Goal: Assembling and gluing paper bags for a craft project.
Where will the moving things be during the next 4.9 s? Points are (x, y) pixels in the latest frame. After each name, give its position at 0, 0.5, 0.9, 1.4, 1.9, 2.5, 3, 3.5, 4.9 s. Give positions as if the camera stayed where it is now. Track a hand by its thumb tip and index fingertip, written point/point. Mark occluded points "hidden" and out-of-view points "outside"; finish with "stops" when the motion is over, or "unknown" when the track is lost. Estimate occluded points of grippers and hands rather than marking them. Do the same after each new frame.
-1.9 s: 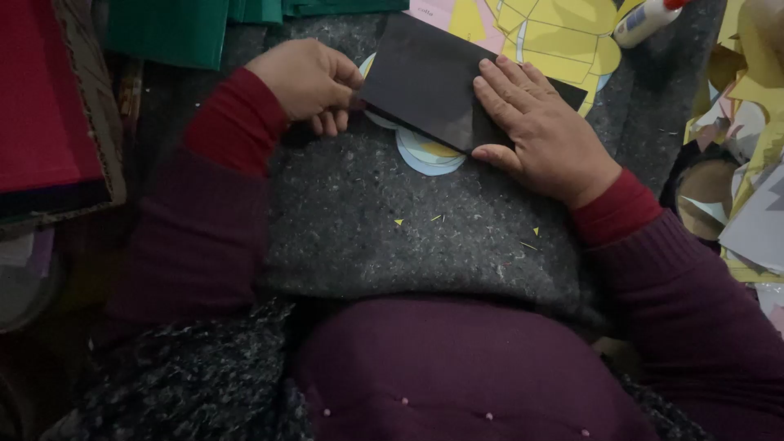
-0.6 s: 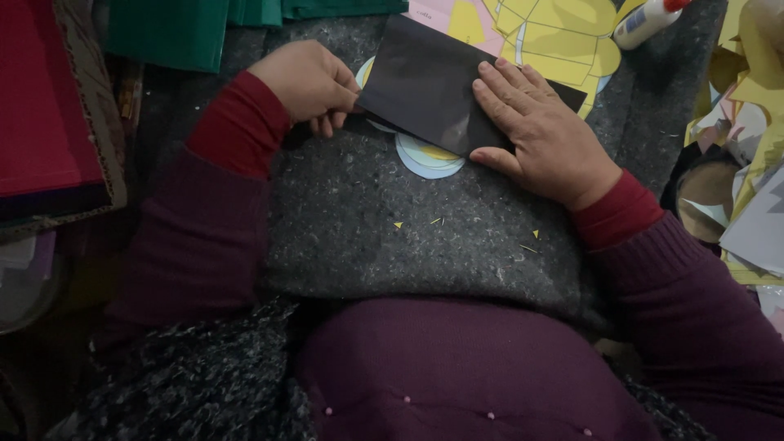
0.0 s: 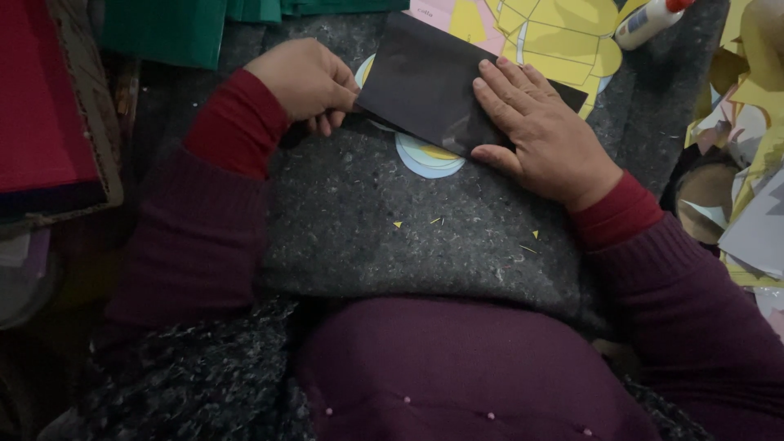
left hand: (347, 102)/(351, 111) (353, 106)/(350, 118) (346, 106)/(351, 110) (550, 129)/(532, 80) (543, 132)/(500, 45) (473, 108)/(443, 32) (446, 95)/(399, 11) (511, 129)/(510, 62) (442, 186)/(438, 121)
right hand: (470, 155)/(474, 79) (477, 143)/(474, 79) (468, 159)/(473, 79) (501, 116)/(475, 74) (485, 154)/(470, 88) (471, 159)/(486, 74) (489, 160)/(523, 79) (493, 160)/(527, 78) (483, 196)/(485, 142)

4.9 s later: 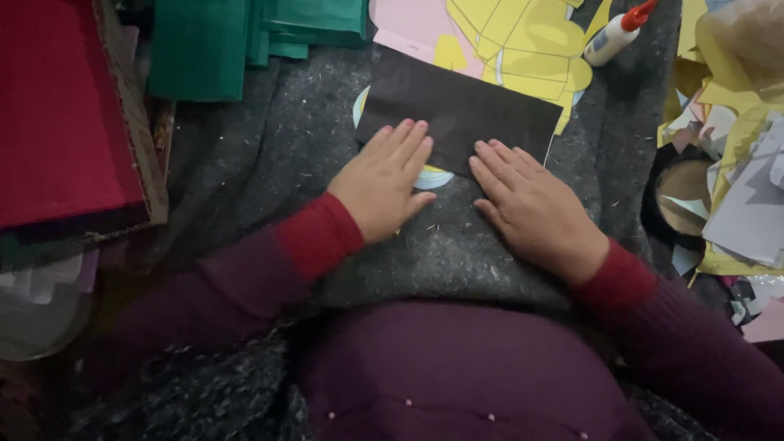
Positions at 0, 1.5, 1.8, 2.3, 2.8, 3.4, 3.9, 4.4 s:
black paper bag: (457, 124) (529, 42) (488, 57) (469, 105) (472, 102) (466, 99) (465, 103) (467, 94)
left hand: (435, 198)/(427, 137) (477, 45)/(488, 23) (445, 68)/(458, 59) (451, 131)/(444, 69) (444, 174)/(435, 50) (439, 170)/(426, 51) (434, 136)/(427, 133) (421, 197)/(439, 156)
right hand: (474, 205)/(472, 154) (683, 24)/outside (537, 93)/(535, 91) (495, 126)/(509, 91) (503, 146)/(514, 94) (529, 231)/(526, 212) (535, 163)/(537, 138) (493, 207)/(493, 161)

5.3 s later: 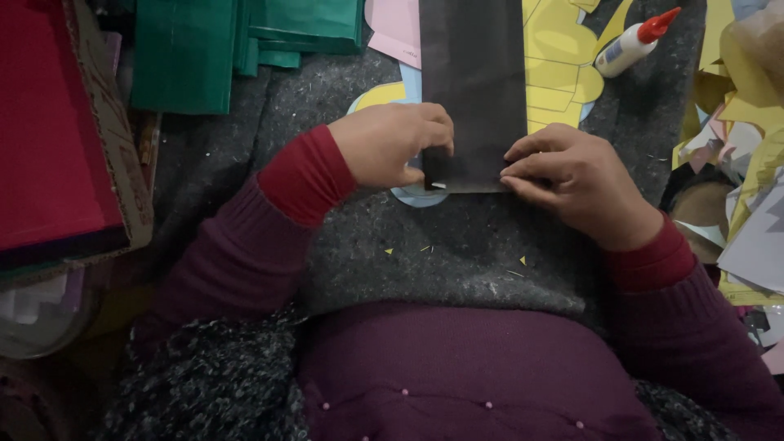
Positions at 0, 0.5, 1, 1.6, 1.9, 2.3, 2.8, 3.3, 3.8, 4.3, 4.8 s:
black paper bag: (474, 89) (485, 82) (489, 72) (494, 75) (503, 52) (526, 37) (497, 49) (511, 64) (507, 112) (496, 133) (538, 17)
left hand: (414, 171)/(441, 154) (432, 137)/(458, 128) (449, 129)/(463, 111) (450, 120)/(468, 116) (430, 87)/(424, 23) (437, 104)/(436, 96) (440, 83)/(444, 72) (431, 104)/(436, 90) (442, 112)/(444, 103) (423, 113)/(444, 110) (393, 40)/(437, 39)
right hand: (511, 185)/(507, 175) (535, 162)/(537, 142) (601, 152)/(568, 118) (576, 120)/(561, 90) (554, 139)/(568, 73) (562, 129)/(592, 58) (545, 143)/(562, 71) (563, 131)/(563, 89) (559, 132)/(552, 108) (611, 128)/(693, 36) (581, 123)/(585, 113)

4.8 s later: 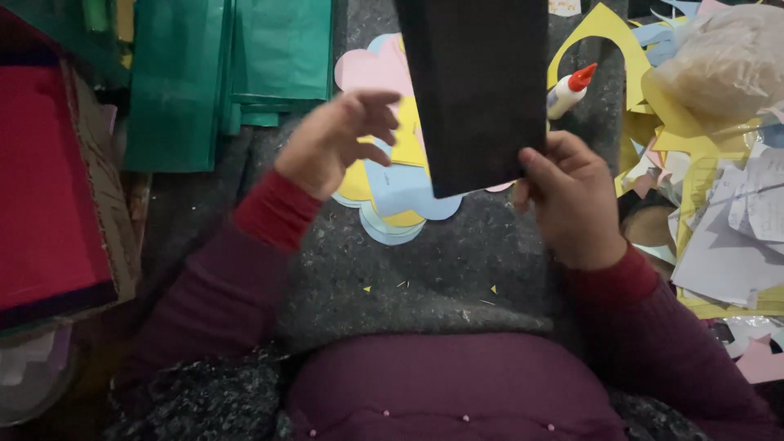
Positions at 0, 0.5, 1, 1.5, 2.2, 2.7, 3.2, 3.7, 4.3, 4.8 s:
black paper bag: (480, 71) (433, 109) (426, 119) (420, 115) (411, 125) (410, 131) stops
white glue bottle with red nozzle: (567, 93) (567, 93) (567, 93) (542, 93) (556, 189) (525, 206) (513, 208) (503, 212) (507, 212) (484, 222)
left hand: (357, 97)/(397, 93) (406, 162)/(391, 139) (431, 214)/(438, 142) (431, 189)/(428, 162) (443, 184)/(433, 168) (439, 182)/(420, 191) (449, 191)/(422, 194) (447, 192)/(417, 197) (448, 192)/(421, 192) (447, 197)/(425, 181)
right hand: (528, 155)/(530, 147) (498, 167)/(510, 139) (554, 122)/(597, 78) (529, 111)/(548, 87) (554, 217)/(569, 173) (519, 225)/(539, 194) (510, 223)/(529, 196) (505, 228)/(523, 199) (505, 222)/(527, 193) (489, 238)/(501, 206)

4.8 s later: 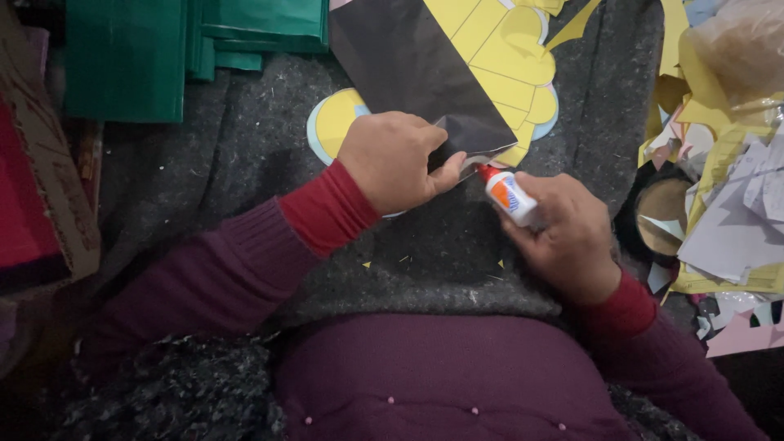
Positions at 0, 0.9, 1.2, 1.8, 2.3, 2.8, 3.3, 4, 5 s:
white glue bottle with red nozzle: (508, 196) (501, 203) (543, 191) (542, 182) (537, 182) (516, 198) (505, 190) (492, 202) (491, 203)
left hand: (459, 161)/(434, 140) (459, 164)/(433, 135) (459, 153)/(432, 133) (457, 147)/(432, 136) (458, 147)/(432, 134) (459, 156)/(433, 135) (450, 147)/(430, 135) (442, 138)/(423, 144) (438, 139)/(424, 139)
right hand: (499, 209)/(517, 174) (492, 218)/(509, 179) (523, 203)/(549, 169) (529, 190)/(557, 162) (525, 189)/(551, 161) (500, 216)/(521, 180) (504, 211)/(503, 180) (486, 220)/(490, 195) (476, 216)/(493, 183)

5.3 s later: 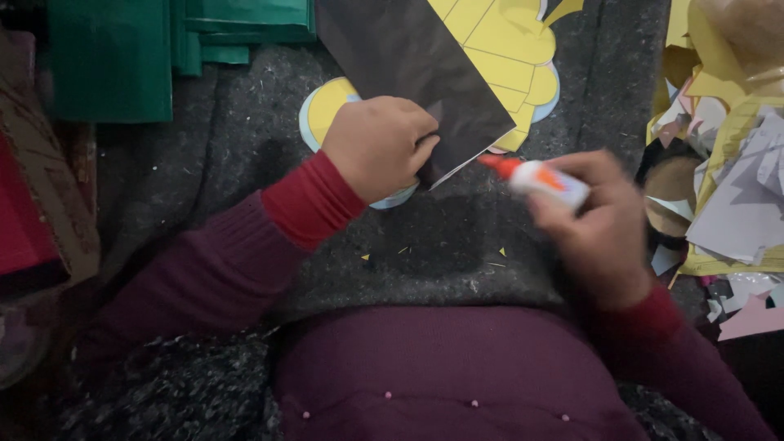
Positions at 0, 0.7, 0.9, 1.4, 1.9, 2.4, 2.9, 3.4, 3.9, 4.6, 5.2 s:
black paper bag: (412, 71) (412, 72) (410, 73) (410, 74) (404, 84) stops
white glue bottle with red nozzle: (543, 183) (586, 73) (580, 83) (585, 100) stops
left hand: (427, 135)/(421, 136) (449, 163)/(475, 120) (446, 164)/(472, 118) (406, 122)/(428, 102) (403, 196)/(404, 191) (404, 204)/(407, 191) (405, 198)/(406, 193) (455, 219)/(461, 129) (436, 220)/(451, 131) (427, 220)/(449, 130) (413, 217)/(442, 133)
right hand: (530, 202)/(548, 179) (558, 96)/(603, 67) (556, 100)/(599, 79) (598, 134)/(654, 107) (518, 168)/(494, 128) (517, 165)/(499, 136) (532, 172)/(503, 125) (524, 171)/(498, 115) (524, 166)/(496, 114) (518, 173)/(504, 134) (560, 177)/(552, 107)

